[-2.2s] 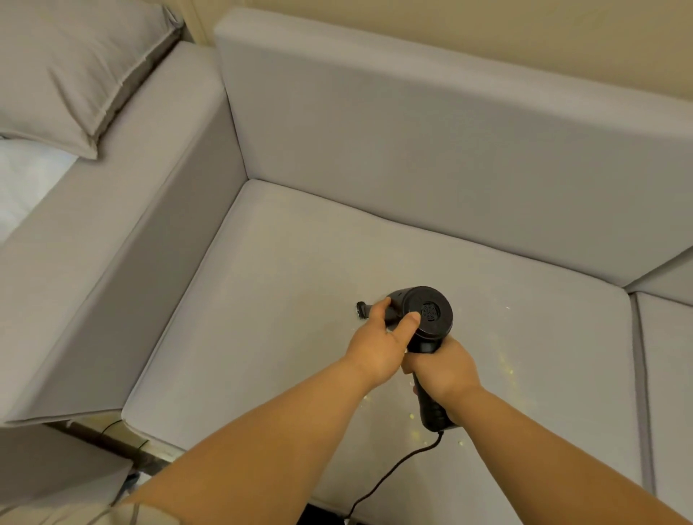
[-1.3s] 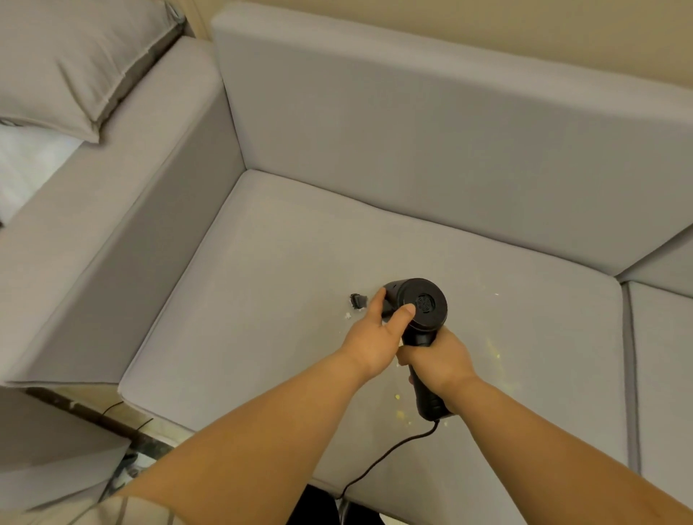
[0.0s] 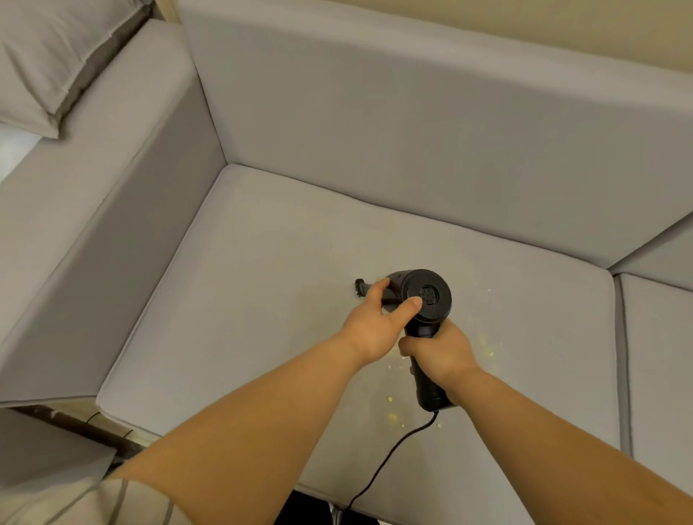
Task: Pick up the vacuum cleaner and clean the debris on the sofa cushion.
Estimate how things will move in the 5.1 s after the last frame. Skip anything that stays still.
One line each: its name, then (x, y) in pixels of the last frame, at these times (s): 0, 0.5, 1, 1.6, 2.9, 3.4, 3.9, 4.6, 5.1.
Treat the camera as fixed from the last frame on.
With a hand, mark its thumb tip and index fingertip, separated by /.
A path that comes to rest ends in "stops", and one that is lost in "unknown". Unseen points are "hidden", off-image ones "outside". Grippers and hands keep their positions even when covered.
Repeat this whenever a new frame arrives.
black handheld vacuum cleaner: (423, 311) (410, 278) (384, 280) (380, 340) (382, 397) (392, 426) (442, 476) (435, 443) (459, 464)
left hand: (417, 296)/(388, 276) (401, 265)/(373, 243) (375, 266)/(351, 247) (369, 327)/(344, 301) (370, 393)/(338, 359) (380, 428)/(344, 389) (436, 485)/(385, 437) (430, 446)/(382, 403) (456, 467)/(409, 422)
right hand: (397, 350)/(406, 333) (386, 319)/(394, 302) (361, 317)/(371, 302) (359, 382)/(368, 362) (363, 443)/(371, 418) (381, 474)/(386, 450) outside/(433, 502) (423, 491)/(425, 465) (451, 519)/(453, 497)

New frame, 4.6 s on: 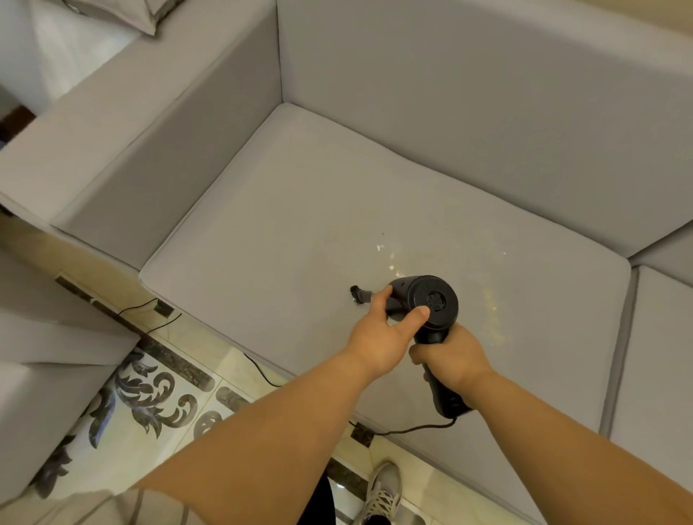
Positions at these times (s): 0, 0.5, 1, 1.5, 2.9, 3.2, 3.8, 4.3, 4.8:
black handheld vacuum cleaner: (430, 317) (447, 334) (420, 323) (459, 377) (468, 500) outside (504, 487) (491, 451) (501, 455)
left hand: (426, 306)/(390, 282) (445, 322)/(410, 299) (415, 314)/(382, 290) (457, 370)/(417, 340) (467, 508)/(418, 439) outside/(447, 469) (512, 501)/(449, 439) (488, 455)/(435, 399) (507, 460)/(449, 402)
right hand: (411, 356)/(417, 341) (430, 378)/(436, 365) (401, 364)/(406, 346) (441, 423)/(444, 402) outside/(449, 515) outside outside/(483, 495) (470, 504)/(465, 470) (478, 497)/(484, 473)

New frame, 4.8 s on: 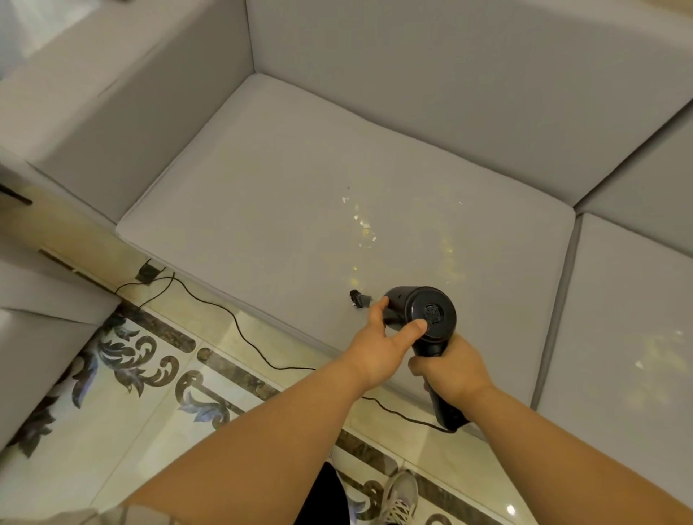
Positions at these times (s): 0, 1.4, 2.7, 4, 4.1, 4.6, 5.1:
black handheld vacuum cleaner: (428, 328) (452, 335) (435, 315) (445, 348) (451, 350) (438, 326) (473, 350)
left hand: (426, 320)/(386, 293) (448, 328)/(409, 299) (429, 309)/(392, 283) (444, 341)/(401, 316) (451, 345)/(407, 319) (437, 318)/(396, 296) (476, 343)/(427, 317)
right hand: (410, 367)/(416, 349) (431, 374)/(437, 356) (417, 357)/(422, 338) (432, 389)/(435, 370) (438, 393)/(442, 372) (422, 365)/(428, 343) (458, 392)/(460, 371)

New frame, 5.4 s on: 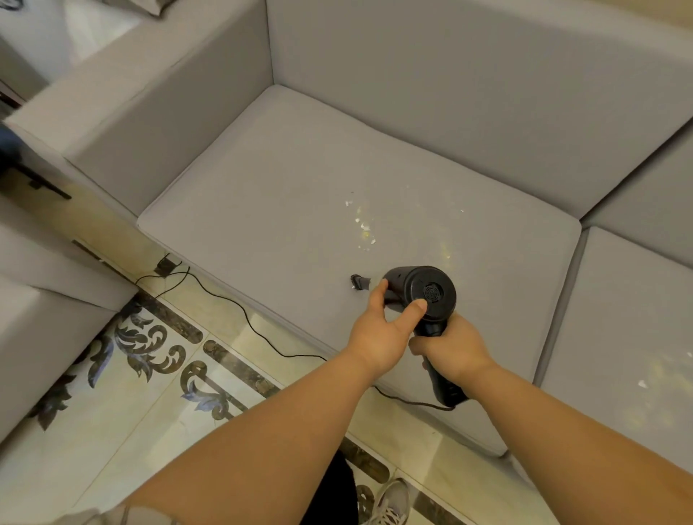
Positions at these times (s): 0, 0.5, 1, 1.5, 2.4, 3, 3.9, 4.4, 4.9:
black handheld vacuum cleaner: (428, 307) (397, 269) (444, 304) (484, 333) (459, 315) (475, 334) (463, 350) (503, 340) (476, 332)
left hand: (424, 299)/(387, 276) (390, 255)/(363, 243) (444, 294)/(404, 276) (488, 326)/(440, 298) (459, 307)/(417, 287) (476, 326)/(432, 304) (464, 344)/(418, 319) (504, 333)/(456, 305) (477, 322)/(437, 299)
right hand: (411, 348)/(417, 331) (380, 305)/(387, 294) (431, 342)/(435, 325) (467, 371)/(467, 351) (445, 354)/(449, 337) (457, 373)/(460, 355) (448, 390)/(449, 371) (479, 377)/(484, 360) (457, 369)/(463, 349)

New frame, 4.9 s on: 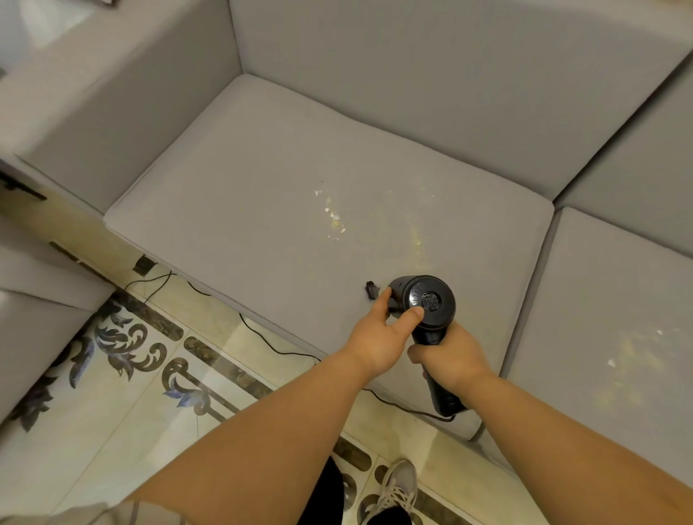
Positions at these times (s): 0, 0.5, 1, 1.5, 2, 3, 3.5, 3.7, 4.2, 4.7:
black handheld vacuum cleaner: (427, 317) (378, 256) (346, 218) (358, 201) (356, 155) (352, 141) (358, 138) (351, 126) (345, 146) (345, 144)
left hand: (423, 306)/(390, 285) (369, 243)/(347, 227) (333, 200)/(320, 190) (348, 183)/(332, 180) (347, 137)/(329, 139) (346, 117)/(330, 125) (352, 111)/(340, 125) (345, 103)/(328, 111) (340, 122)/(324, 134) (337, 121)/(322, 130)
right hand: (408, 355)/(416, 335) (358, 291)/(366, 277) (324, 252)/(336, 238) (341, 234)/(351, 221) (342, 185)/(350, 173) (331, 169)/(342, 166) (339, 171)/(348, 167) (332, 158)/(340, 153) (327, 176)/(335, 170) (327, 177)/(336, 168)

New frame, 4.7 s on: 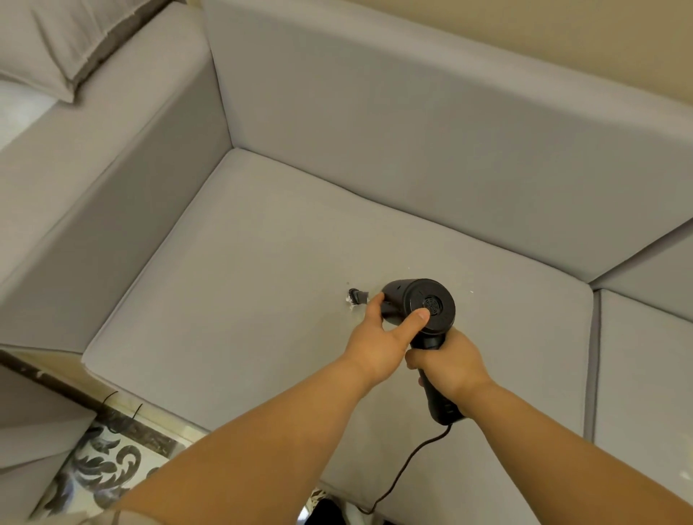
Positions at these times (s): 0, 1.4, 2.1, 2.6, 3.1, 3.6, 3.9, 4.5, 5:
black handheld vacuum cleaner: (426, 320) (432, 341) (453, 358) (436, 366) (440, 375) (480, 401) (469, 390) (493, 419) (483, 411)
left hand: (426, 311)/(385, 290) (432, 331)/(392, 307) (455, 347)/(415, 319) (436, 358)/(401, 330) (440, 369)/(399, 341) (484, 400)/(431, 365) (476, 387)/(425, 357) (500, 416)/(442, 378) (493, 415)/(433, 373)
right hand: (407, 362)/(413, 344) (413, 383)/(420, 367) (430, 401)/(433, 383) (413, 407)/(418, 387) (421, 419)/(426, 396) (462, 445)/(465, 424) (451, 430)/(455, 409) (472, 465)/(473, 441) (462, 455)/(462, 428)

